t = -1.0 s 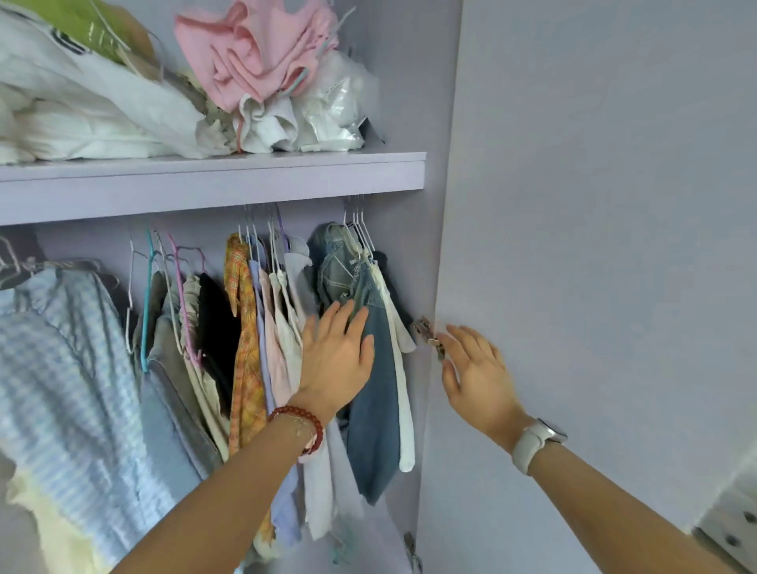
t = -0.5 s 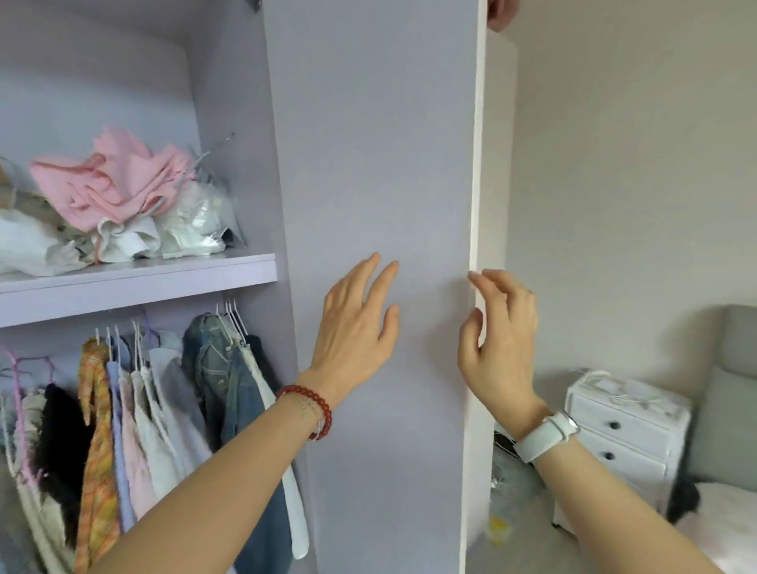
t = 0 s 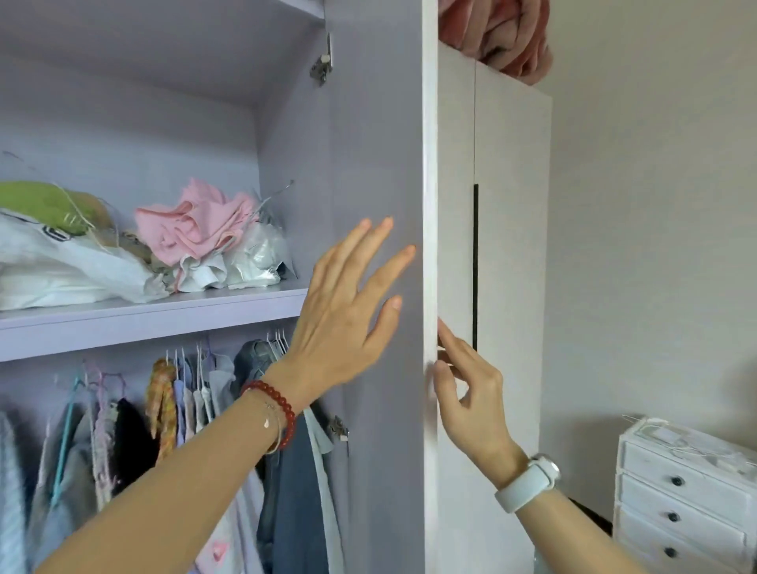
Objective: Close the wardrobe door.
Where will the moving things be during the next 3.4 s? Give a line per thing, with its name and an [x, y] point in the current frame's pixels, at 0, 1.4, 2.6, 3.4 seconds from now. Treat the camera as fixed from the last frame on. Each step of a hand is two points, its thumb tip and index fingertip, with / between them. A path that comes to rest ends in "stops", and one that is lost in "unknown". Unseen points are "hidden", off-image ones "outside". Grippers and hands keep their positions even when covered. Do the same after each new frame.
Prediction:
pale wood-grain wardrobe door with lilac inner face: [388, 284] [229, 242] [23, 461] [23, 461]
left hand: [393, 287]/[405, 240] [70, 302]/[80, 280] unknown
right hand: [439, 358]/[428, 313] [128, 357]/[118, 353] outside [76, 473]/[102, 402]

